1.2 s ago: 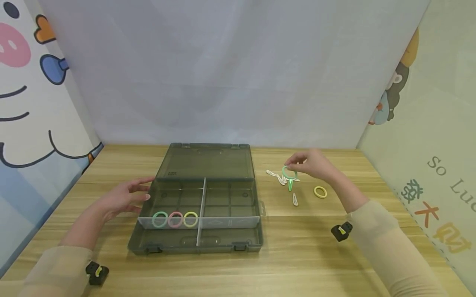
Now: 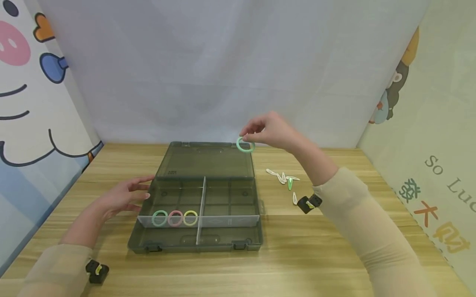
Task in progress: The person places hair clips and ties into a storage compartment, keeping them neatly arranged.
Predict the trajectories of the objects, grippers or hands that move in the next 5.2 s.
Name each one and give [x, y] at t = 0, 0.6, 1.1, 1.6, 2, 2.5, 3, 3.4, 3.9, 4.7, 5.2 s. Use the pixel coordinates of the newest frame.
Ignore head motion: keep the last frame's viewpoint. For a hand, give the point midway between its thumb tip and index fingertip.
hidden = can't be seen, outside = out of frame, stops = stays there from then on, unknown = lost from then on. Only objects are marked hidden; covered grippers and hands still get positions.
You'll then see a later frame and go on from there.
green hair tie: [245, 144] [216, 149] [195, 158] [177, 171] [170, 184] [165, 195] [166, 200] [166, 204] stops
right hand: [240, 140] [213, 144] [192, 153] [175, 164] [167, 177] [162, 187] [162, 192] [161, 197] [161, 197] [174, 187] [189, 180]

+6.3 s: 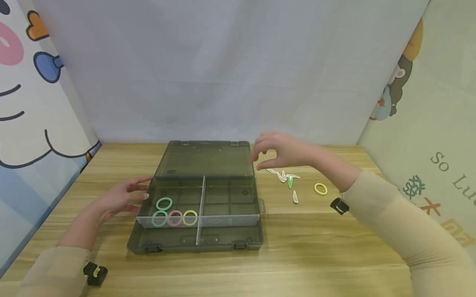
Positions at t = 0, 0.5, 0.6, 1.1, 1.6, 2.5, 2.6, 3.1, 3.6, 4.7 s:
yellow hair tie: [321, 189] [321, 189] [321, 189] [321, 189] [321, 189] [319, 189] [319, 189] [317, 187] [313, 180] [288, 161]
right hand: [251, 166] [283, 166] [288, 166] [303, 173] [308, 177] [308, 184] [308, 184] [306, 182] [301, 175] [278, 157]

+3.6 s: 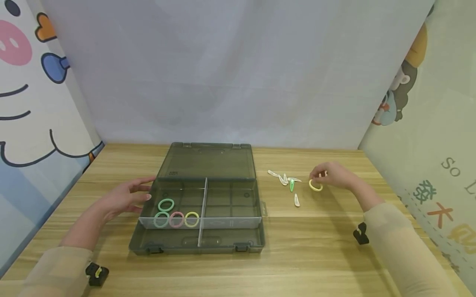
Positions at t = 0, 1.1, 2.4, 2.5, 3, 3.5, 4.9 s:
yellow hair tie: [316, 185] [290, 164] [228, 147] [222, 148] [195, 154] [180, 175] [182, 204]
right hand: [304, 180] [280, 160] [223, 143] [217, 144] [192, 151] [177, 168] [178, 198]

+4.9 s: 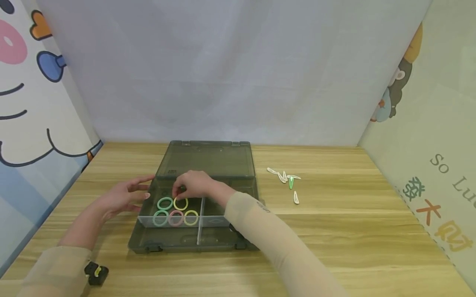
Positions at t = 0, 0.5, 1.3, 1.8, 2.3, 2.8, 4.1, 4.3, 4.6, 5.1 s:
right hand: [176, 197] [177, 194] [193, 177] [218, 165] [247, 165] [273, 177] [287, 196] [287, 196] [287, 196] [284, 194]

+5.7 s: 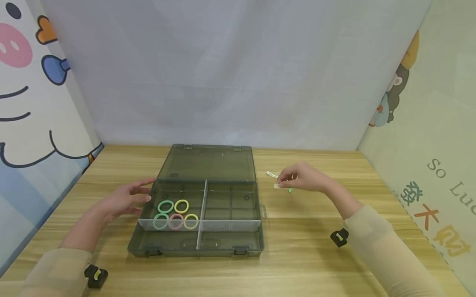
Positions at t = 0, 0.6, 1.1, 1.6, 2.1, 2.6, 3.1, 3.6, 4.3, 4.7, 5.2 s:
white snap hair clip: [280, 186] [263, 177] [247, 177] [231, 186] [220, 197] [217, 211] [217, 219] stops
right hand: [273, 184] [256, 175] [241, 175] [225, 182] [215, 194] [213, 207] [213, 214] [214, 213] [227, 201] [242, 193] [259, 186]

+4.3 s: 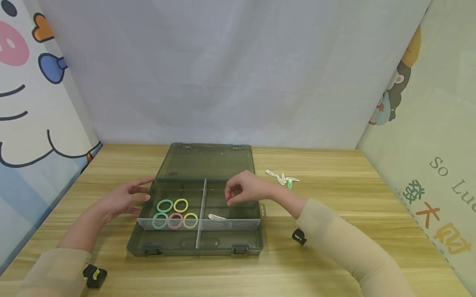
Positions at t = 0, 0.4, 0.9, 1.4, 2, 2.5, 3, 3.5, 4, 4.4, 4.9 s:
right hand: [226, 200] [242, 191] [258, 185] [266, 177] [266, 170] [263, 170] [261, 171] [261, 171] [262, 170] [260, 167] [256, 164]

